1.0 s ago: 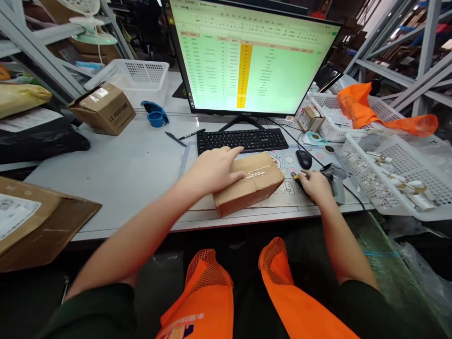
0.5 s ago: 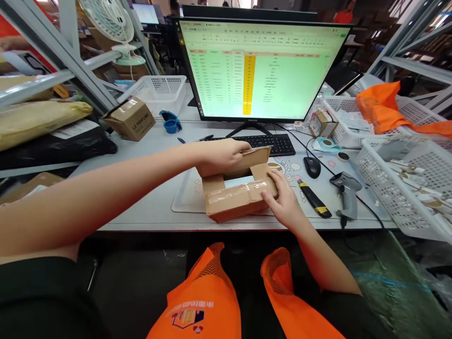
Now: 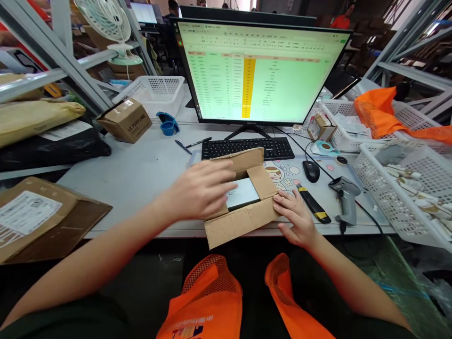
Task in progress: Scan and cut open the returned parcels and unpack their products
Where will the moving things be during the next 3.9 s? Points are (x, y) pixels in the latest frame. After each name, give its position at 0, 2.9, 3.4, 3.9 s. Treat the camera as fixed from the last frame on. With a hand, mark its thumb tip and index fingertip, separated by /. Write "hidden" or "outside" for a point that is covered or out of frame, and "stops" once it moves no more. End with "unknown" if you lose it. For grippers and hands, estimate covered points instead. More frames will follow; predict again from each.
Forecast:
white product box: (242, 193) (240, 176) (241, 175) (234, 179)
gray barcode scanner: (346, 198) (347, 194) (319, 195) (338, 195)
left hand: (229, 194)/(239, 187) (215, 173)/(226, 172) (222, 185)/(220, 171) (218, 181)/(217, 170)
right hand: (278, 222)/(273, 211) (338, 198)/(345, 200) (303, 205)/(306, 192) (327, 191)/(330, 193)

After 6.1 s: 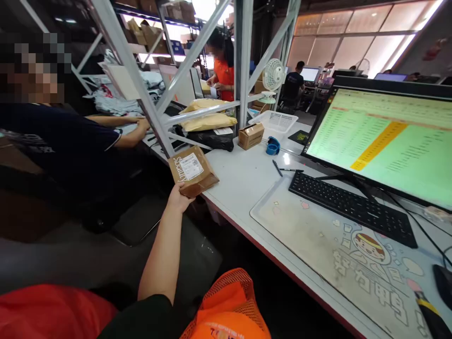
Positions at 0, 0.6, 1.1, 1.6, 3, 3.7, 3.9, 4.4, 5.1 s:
brown cardboard box with shipping label: (193, 171) (287, 194) (274, 192) (275, 202) (284, 202) (260, 190) (258, 189) (279, 205) (295, 206)
black and yellow utility knife: (434, 318) (434, 318) (434, 318) hidden (315, 249) (401, 284) (383, 285) (319, 255) (322, 254)
gray barcode scanner: outside (398, 298) outside outside stops
left hand: (186, 183)/(188, 180) (282, 228)/(256, 192) (264, 210)/(255, 186) (255, 200)/(271, 189) (290, 231)/(291, 221) (241, 200)/(243, 196) (247, 197)/(242, 187) (261, 166)/(266, 169) (292, 233)/(296, 220)

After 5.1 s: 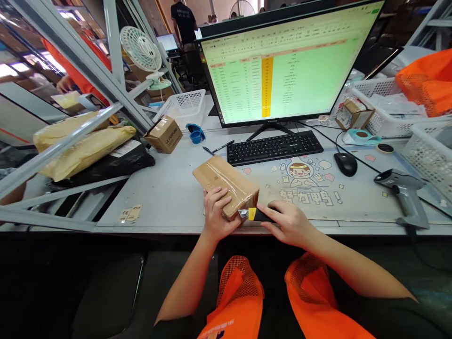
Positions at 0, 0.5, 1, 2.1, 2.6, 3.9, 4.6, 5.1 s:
brown cardboard box with shipping label: (226, 186) (226, 186) (237, 192) (257, 191) (265, 196) (262, 194) (263, 195) (259, 195)
black and yellow utility knife: (258, 216) (277, 195) (296, 202) (285, 188) (339, 177) (341, 187) stops
left hand: (238, 210)/(231, 200) (241, 211)/(233, 200) (223, 197)/(214, 181) (250, 210)/(250, 207) (262, 191)/(262, 183) (268, 158)/(267, 161) (269, 156)/(266, 158) (254, 216)/(251, 207)
right hand: (261, 223)/(255, 207) (283, 199)/(279, 184) (297, 209)/(290, 191) (282, 193)/(291, 189) (335, 176)/(338, 173) (289, 189)/(289, 181) (280, 211)/(288, 223) (281, 208)/(275, 200)

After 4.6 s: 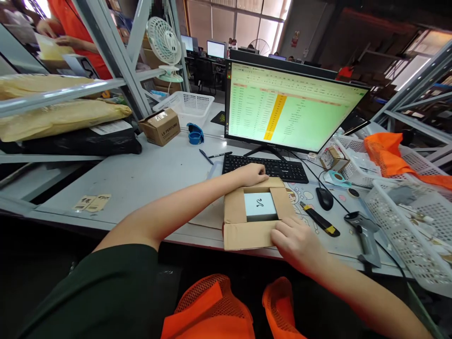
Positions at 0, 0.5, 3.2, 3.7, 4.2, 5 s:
white product box: (260, 205) (260, 205) hidden (224, 193) (201, 197) (191, 199)
gray barcode scanner: (364, 234) (364, 234) (381, 234) (326, 247) (369, 250) hidden
left hand: (268, 177)/(263, 178) (251, 232)/(248, 222) unknown
right hand: (274, 231)/(279, 245) (276, 229)/(269, 220) (368, 245)/(374, 244) (310, 261)/(306, 249) (342, 249)/(336, 240) unknown

